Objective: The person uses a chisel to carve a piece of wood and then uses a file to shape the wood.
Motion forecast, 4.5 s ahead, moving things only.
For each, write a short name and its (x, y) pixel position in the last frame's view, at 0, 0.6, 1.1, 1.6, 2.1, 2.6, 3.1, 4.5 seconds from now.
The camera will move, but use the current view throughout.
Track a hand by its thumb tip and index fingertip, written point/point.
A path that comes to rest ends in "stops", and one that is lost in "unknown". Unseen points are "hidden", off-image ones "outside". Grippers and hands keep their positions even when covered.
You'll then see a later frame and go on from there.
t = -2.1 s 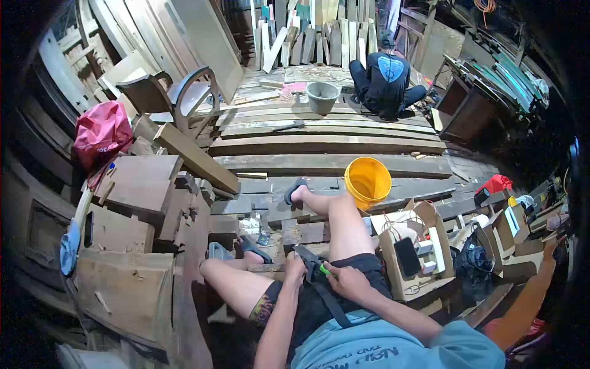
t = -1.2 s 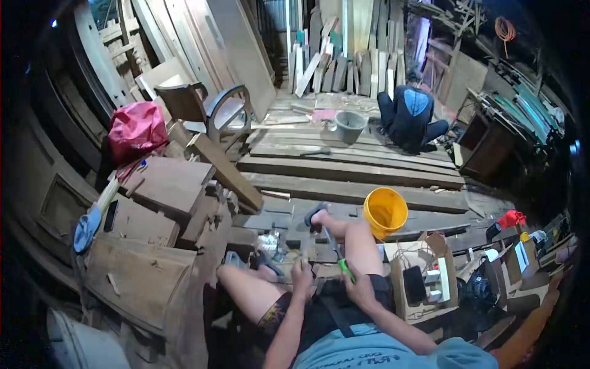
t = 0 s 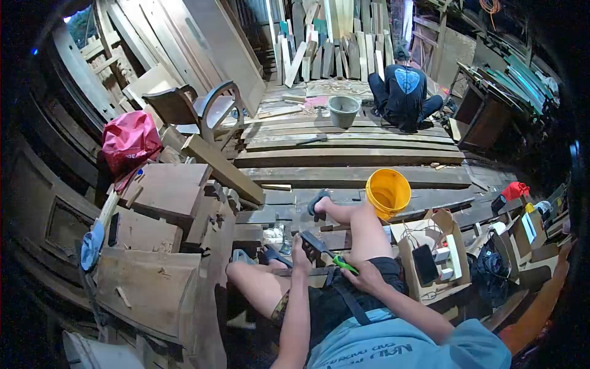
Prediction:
green-handled knife: (329, 253) (329, 254) (329, 254) (327, 254) (365, 219) (332, 242) (326, 248) (323, 248)
left hand: (297, 235)/(308, 235) (301, 235)/(309, 238) (297, 235)/(309, 239) (297, 235)/(308, 238) (297, 241)/(304, 249) (297, 231)/(302, 233) (299, 235)/(301, 231) (301, 239)/(299, 236)
right hand: (343, 270)/(343, 258) (344, 271)/(344, 260) (344, 271)/(344, 259) (343, 271)/(342, 260) (365, 239)/(365, 233) (345, 264)/(346, 248) (343, 267)/(339, 250) (335, 265)/(334, 249)

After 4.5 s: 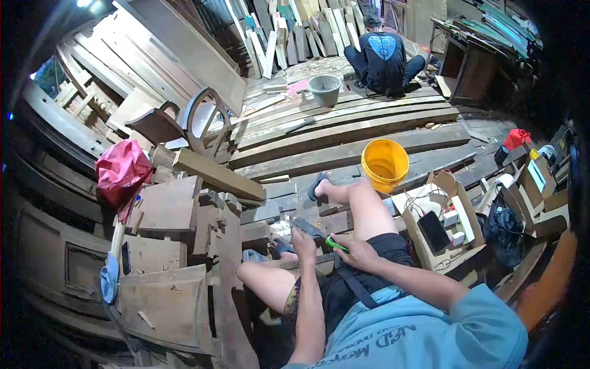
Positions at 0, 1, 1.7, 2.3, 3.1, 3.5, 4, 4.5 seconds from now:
left hand: (300, 229)/(299, 227) (291, 227)/(295, 229) (290, 228)/(289, 226) (310, 227)/(312, 227) (287, 225)/(294, 227) (288, 225)/(297, 223) (288, 228)/(297, 225) (287, 229)/(291, 231)

